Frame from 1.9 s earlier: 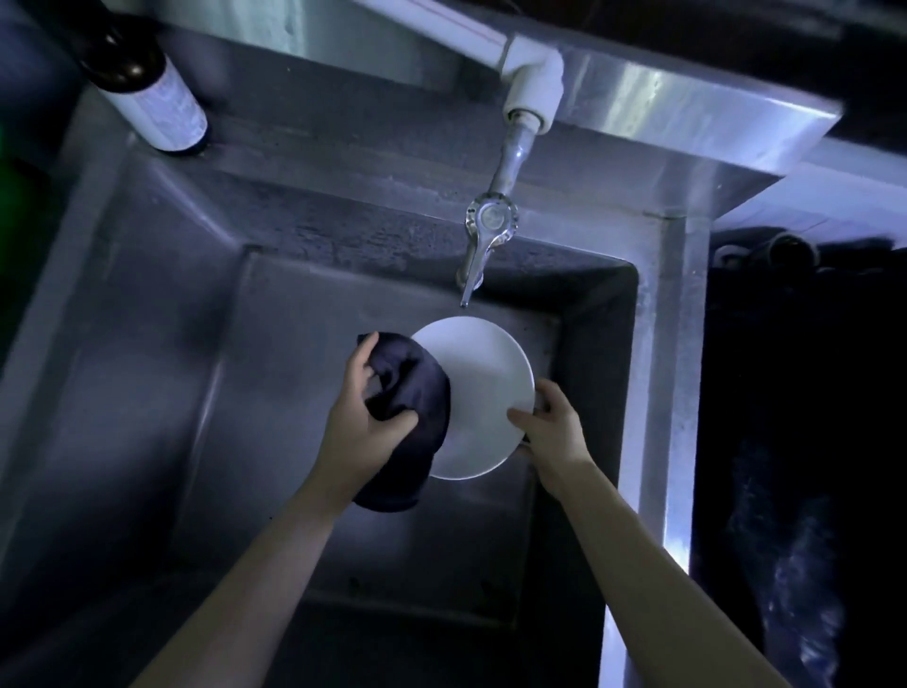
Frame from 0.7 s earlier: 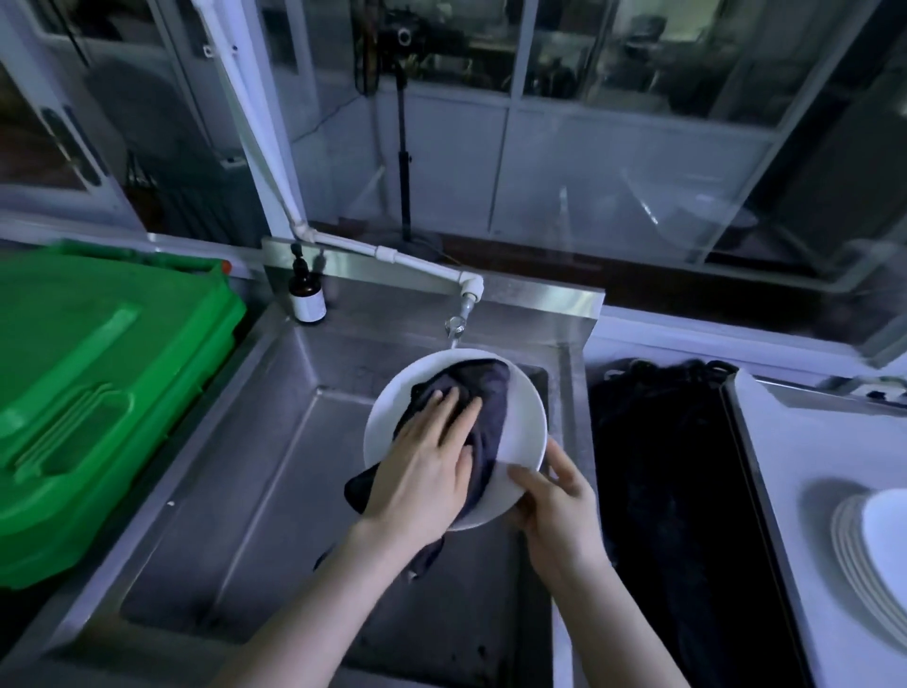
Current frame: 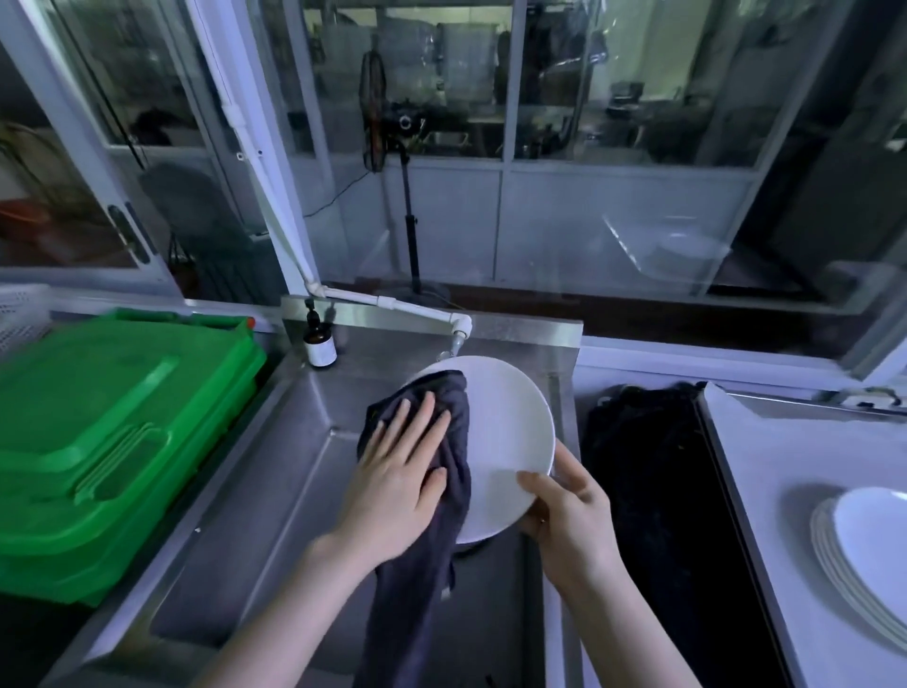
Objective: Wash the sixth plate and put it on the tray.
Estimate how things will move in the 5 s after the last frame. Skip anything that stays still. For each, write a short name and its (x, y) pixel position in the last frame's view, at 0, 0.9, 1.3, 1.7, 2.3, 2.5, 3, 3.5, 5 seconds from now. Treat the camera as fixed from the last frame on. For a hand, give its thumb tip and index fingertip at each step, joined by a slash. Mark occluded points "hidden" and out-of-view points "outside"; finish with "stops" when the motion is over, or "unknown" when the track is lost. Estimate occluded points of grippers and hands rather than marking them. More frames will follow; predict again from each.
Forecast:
white round plate: (468, 448) (378, 406) (409, 405) (441, 440) (473, 425) (466, 447) (467, 371) (466, 379) (449, 373)
dark grey and yellow cloth: (422, 496) (365, 417) (362, 422) (392, 440) (413, 447) (402, 446) (429, 439) (401, 419) (425, 436)
left hand: (439, 464)/(441, 411) (402, 415)/(420, 373) (387, 372)/(376, 329) (441, 390)/(437, 355) (434, 379)/(429, 364) (449, 386)/(453, 364) (406, 356)/(407, 363) (412, 329)/(408, 329) (383, 356)/(383, 366)
right hand: (518, 483)/(519, 430) (413, 431)/(415, 389) (450, 407)/(438, 357) (479, 406)/(447, 392) (511, 383)/(471, 345) (485, 390)/(456, 367) (525, 323)/(539, 359) (509, 313)/(532, 347) (524, 350)/(512, 390)

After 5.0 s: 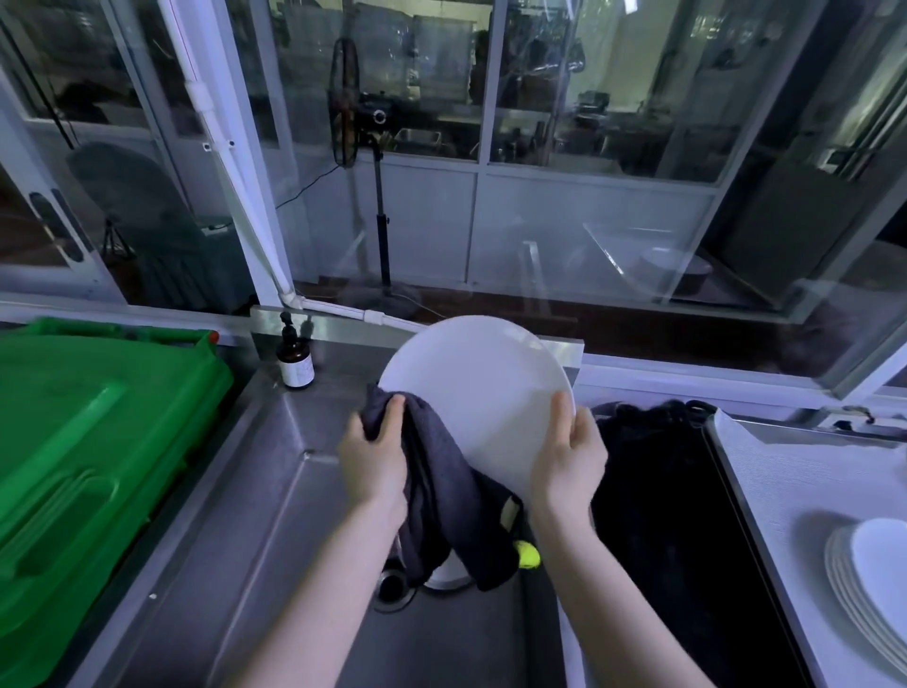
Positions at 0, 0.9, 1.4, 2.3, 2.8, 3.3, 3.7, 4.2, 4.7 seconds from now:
white round plate: (476, 418) (502, 489) (478, 434) (464, 437) (483, 455) (482, 507) (464, 439) (489, 498) (472, 468)
dark grey and yellow cloth: (446, 491) (417, 508) (447, 504) (424, 506) (406, 500) (386, 504) (430, 519) (395, 503) (387, 499)
left hand: (393, 395)/(394, 407) (453, 412)/(441, 404) (394, 405)/(394, 427) (383, 409)/(383, 423) (406, 398)/(402, 403) (453, 422)/(448, 410) (378, 409)/(380, 428) (446, 412)/(426, 409) (413, 397)/(405, 400)
right hand: (565, 394)/(557, 443) (497, 392)/(551, 419) (551, 403)/(548, 444) (528, 411)/(534, 454) (532, 374)/(550, 423) (477, 410)/(527, 433) (541, 401)/(548, 456) (484, 402)/(521, 431) (496, 406)/(501, 414)

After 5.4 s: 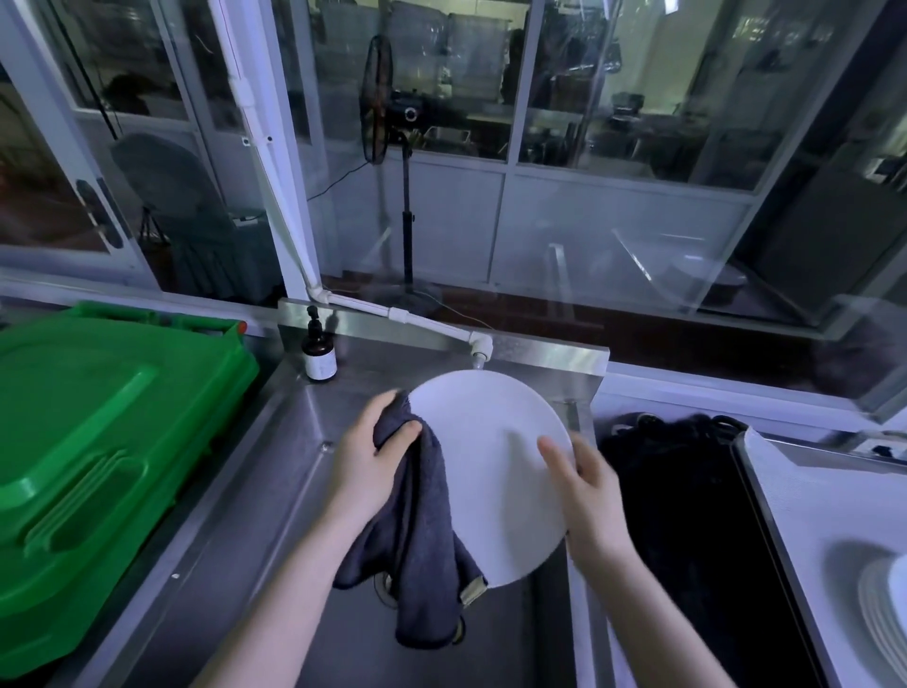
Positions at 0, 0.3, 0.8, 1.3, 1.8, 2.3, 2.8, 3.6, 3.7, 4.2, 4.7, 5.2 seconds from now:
white round plate: (483, 478) (504, 543) (455, 455) (462, 444) (488, 453) (489, 453) (502, 449) (540, 409) (551, 388) (533, 398) (527, 425) (521, 426)
dark grey and yellow cloth: (414, 528) (403, 547) (424, 533) (379, 507) (395, 459) (453, 436) (446, 468) (460, 491) (488, 472) (487, 469) (476, 494) (499, 482)
left hand: (415, 421)/(409, 392) (460, 448)/(466, 413) (374, 442)/(378, 439) (377, 395)/(387, 397) (341, 387)/(350, 376) (469, 417)/(470, 360) (462, 411)/(459, 362) (461, 475)/(460, 422) (512, 496)/(513, 434) (548, 492)/(566, 444) (489, 434)/(498, 396) (508, 462)/(521, 418)
right hand: (537, 437)/(531, 444) (495, 431)/(536, 453) (533, 436)/(521, 456) (491, 491)/(460, 479) (497, 465)/(495, 458) (487, 453)/(492, 467) (515, 448)/(507, 444) (589, 409)/(573, 395) (594, 392)/(584, 381) (574, 403)/(563, 389) (559, 425)/(546, 417) (563, 426)/(544, 415)

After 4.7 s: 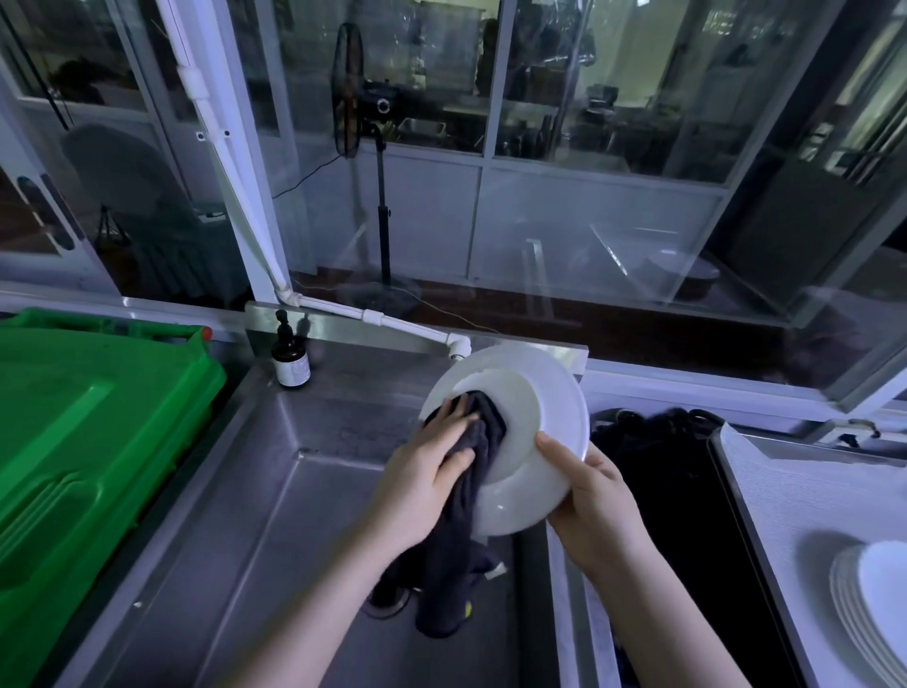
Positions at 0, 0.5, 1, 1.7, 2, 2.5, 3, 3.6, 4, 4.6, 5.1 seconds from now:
white round plate: (505, 438) (498, 439) (501, 443) (487, 469) (494, 486) (504, 470) (416, 492) (436, 487) (634, 537) outside outside
dark grey and yellow cloth: (453, 511) (476, 499) (456, 483) (448, 483) (423, 517) (370, 520) (302, 583) (328, 575) (537, 627) (830, 656) (819, 642)
left hand: (466, 447)/(474, 406) (485, 478)/(498, 430) (478, 470)/(498, 425) (485, 470)/(514, 423) (458, 426)/(480, 385) (381, 454)/(388, 419) (343, 456)/(334, 445) (368, 474)/(359, 420) (577, 513)/(565, 462) (868, 600)/(896, 540) (888, 605)/(899, 545)
right hand: (537, 438)/(524, 428) (541, 439)/(522, 426) (547, 436)/(528, 424) (530, 457)/(512, 442) (527, 476)/(508, 463) (527, 476)/(522, 471) (451, 552)/(385, 527) (538, 514)/(506, 466) (728, 562)/(733, 530) outside outside

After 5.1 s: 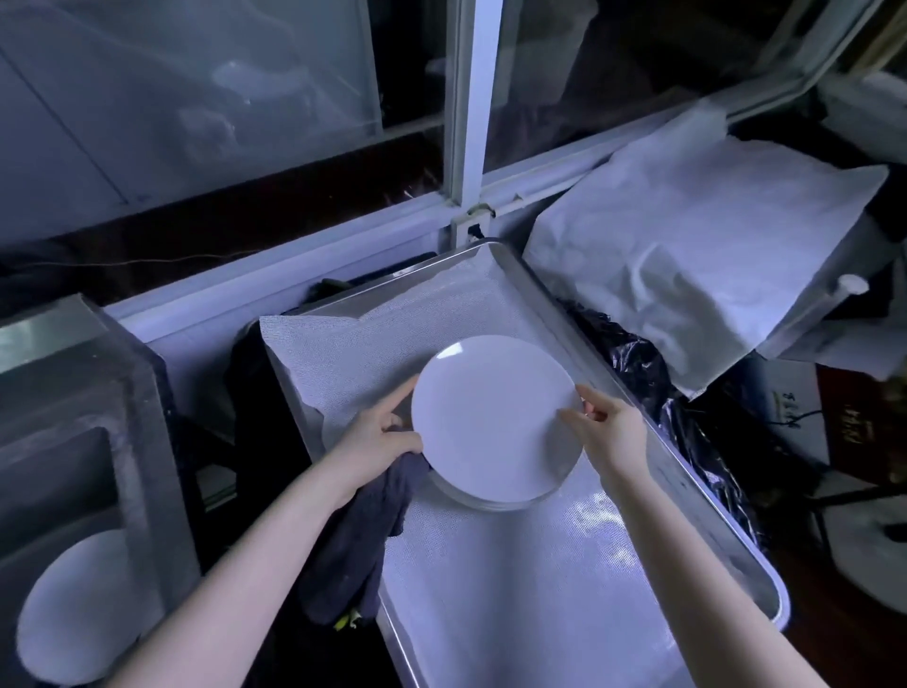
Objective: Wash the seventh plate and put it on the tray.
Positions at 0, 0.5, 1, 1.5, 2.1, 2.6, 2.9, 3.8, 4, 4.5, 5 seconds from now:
white round plate: (497, 418) (503, 423) (488, 394) stops
white round plate: (85, 606) (85, 606) (85, 606) (85, 606) (85, 606) (85, 606) (97, 596) (66, 607) (36, 621) outside outside
dark grey and yellow cloth: (354, 539) (355, 545) (262, 573) outside outside outside (18, 652) outside outside outside outside
left hand: (424, 443)/(428, 370) (421, 464)/(434, 384) (259, 490)/(253, 434) outside outside outside (7, 645)/(0, 612) outside outside outside outside
right hand: (562, 418)/(579, 423) (570, 417)/(574, 393) (290, 546)/(288, 474) outside outside (94, 585)/(118, 551) (128, 582)/(150, 554) (113, 588)/(114, 576) (77, 605)/(82, 580) outside outside

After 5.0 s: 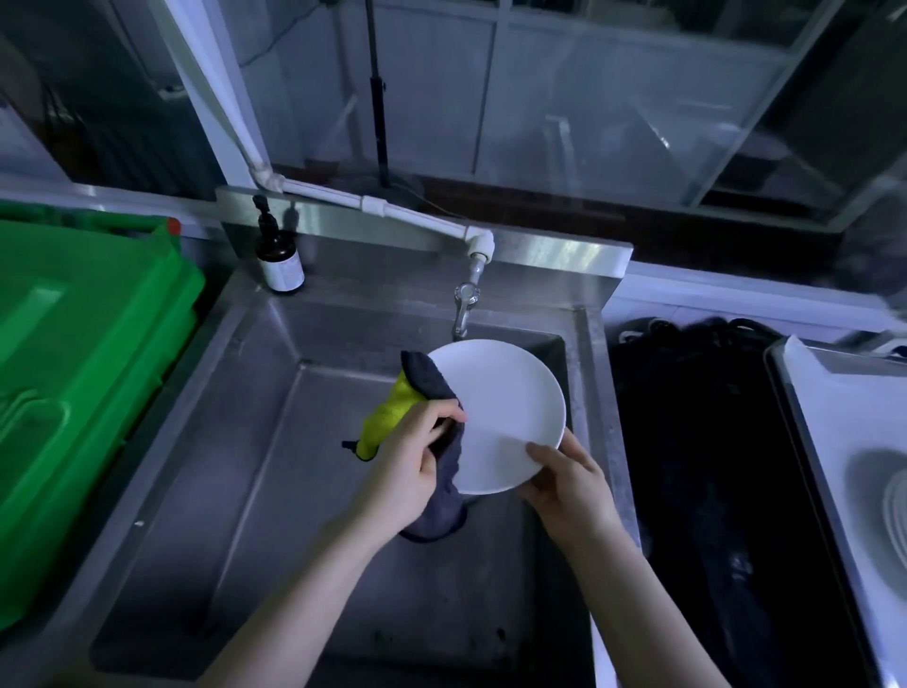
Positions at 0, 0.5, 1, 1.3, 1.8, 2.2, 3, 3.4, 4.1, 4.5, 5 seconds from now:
white round plate: (488, 416) (474, 419) (476, 408) (494, 399) (482, 398) (461, 445) (481, 394) (462, 444) (464, 450) (485, 474) (486, 432)
dark grey and yellow cloth: (421, 443) (420, 454) (429, 424) (438, 439) (404, 476) (402, 439) (403, 442) (402, 452) (405, 457) (413, 504) (386, 483)
left hand: (416, 456)/(466, 418) (475, 459)/(452, 396) (480, 431)/(441, 361) (461, 493)/(496, 423) (440, 416)/(457, 358) (458, 412)/(466, 341) (451, 437)/(466, 368) (461, 387)/(482, 323) (449, 370)/(442, 301) (440, 389)/(436, 373) (407, 372)/(405, 349)
right hand: (522, 453)/(524, 415) (516, 455)/(518, 409) (505, 456)/(500, 411) (532, 439)/(532, 398) (524, 432)/(519, 384) (482, 467)/(470, 423) (528, 430)/(522, 380) (497, 461)/(485, 409) (508, 446)/(488, 390) (508, 385)/(530, 423) (557, 364)/(559, 409)

